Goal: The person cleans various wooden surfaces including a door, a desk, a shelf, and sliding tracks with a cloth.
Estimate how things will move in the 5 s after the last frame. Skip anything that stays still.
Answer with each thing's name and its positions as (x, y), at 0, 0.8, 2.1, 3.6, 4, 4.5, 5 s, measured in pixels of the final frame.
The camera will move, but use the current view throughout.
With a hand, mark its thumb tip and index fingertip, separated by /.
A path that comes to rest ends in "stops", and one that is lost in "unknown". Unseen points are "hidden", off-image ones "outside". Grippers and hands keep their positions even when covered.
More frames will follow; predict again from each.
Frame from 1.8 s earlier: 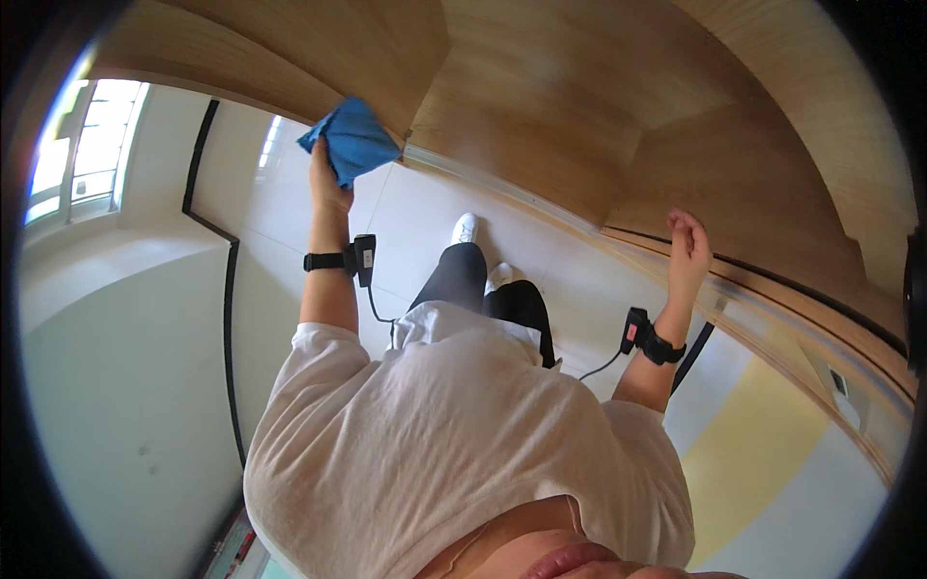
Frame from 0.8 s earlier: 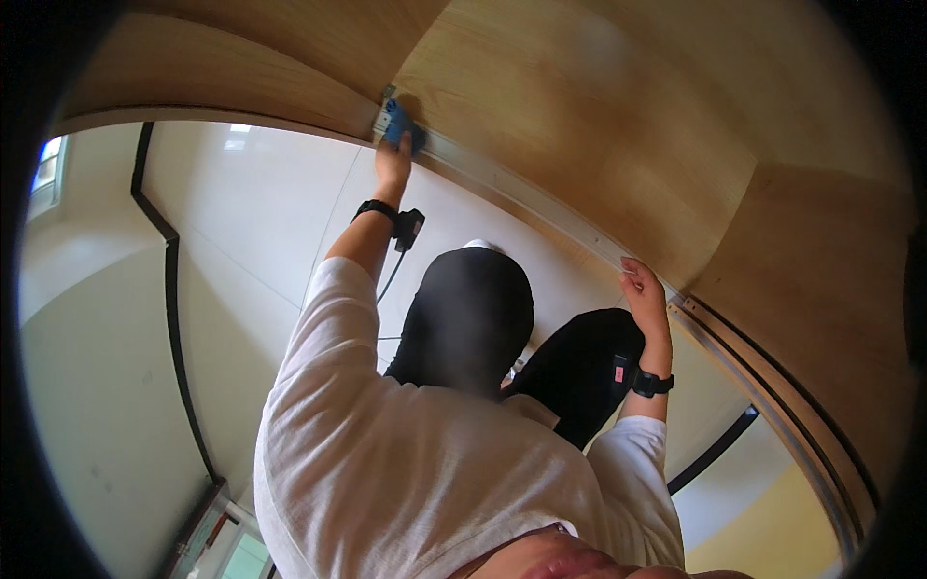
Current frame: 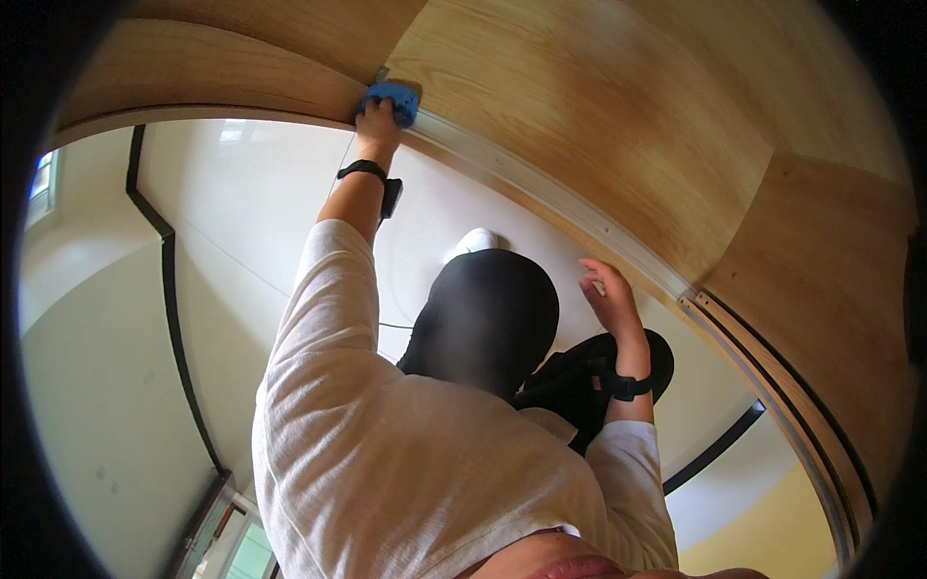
blue cleaning cloth: (391, 103) (385, 105) (661, 262) (641, 243) (673, 260) (532, 216) (683, 277)
left hand: (391, 115)/(387, 103) (393, 118)/(386, 109) (447, 159)/(432, 117) stops
right hand: (580, 282)/(583, 262) (555, 269)/(556, 249) (645, 266)/(665, 267) (638, 252)/(647, 253) (657, 270)/(673, 265) (548, 232)/(560, 217) (655, 260)/(687, 264)

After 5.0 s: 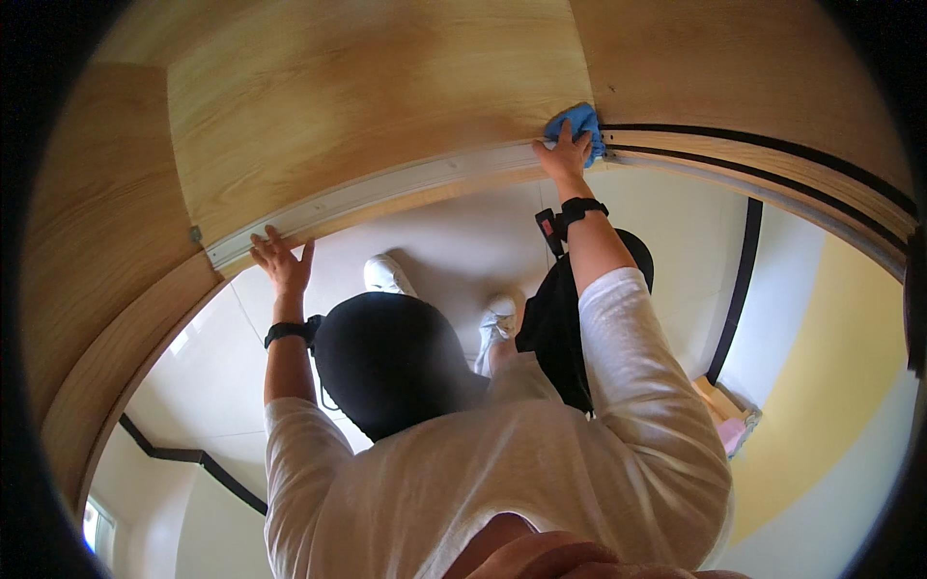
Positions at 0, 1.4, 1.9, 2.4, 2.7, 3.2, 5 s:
blue cleaning cloth: (577, 132) (332, 194) (329, 158) (225, 199) (211, 198) (233, 196) (393, 189)
left hand: (310, 242)/(267, 226) (310, 249)/(271, 227) (361, 196)/(356, 164) (267, 187)/(245, 177) (244, 180)/(226, 178) (241, 228)/(244, 202) (312, 233)/(292, 204)
right hand: (537, 142)/(570, 118) (362, 184)/(348, 185) (409, 158)/(396, 128) (443, 184)/(447, 136) (444, 187)/(447, 139) (446, 182)/(449, 135) (416, 194)/(405, 181)

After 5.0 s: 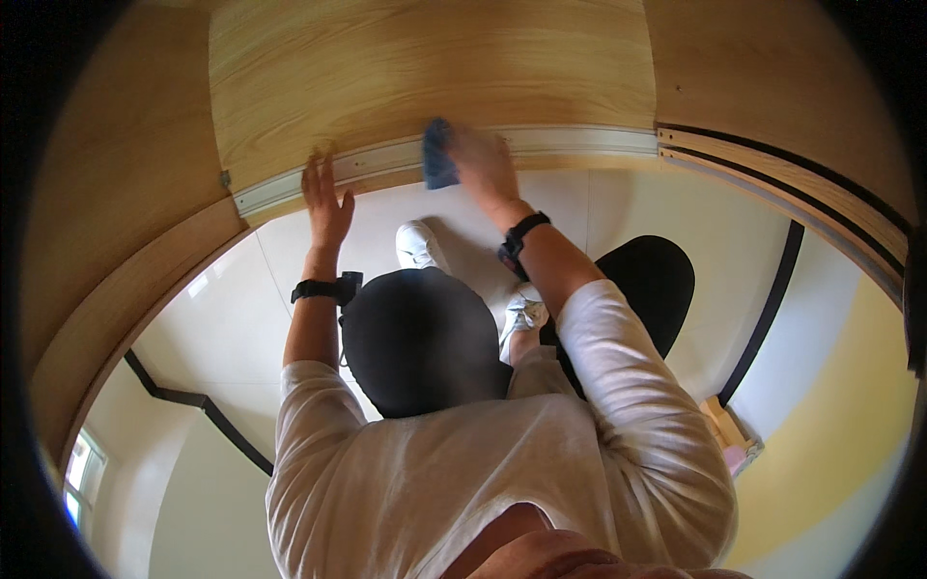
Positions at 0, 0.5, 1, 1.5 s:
blue cleaning cloth: (439, 153) (603, 144) (614, 154) (567, 131)
right hand: (462, 162)/(452, 147) (574, 152)/(605, 137) (587, 159)/(616, 146) (556, 151)/(572, 128)

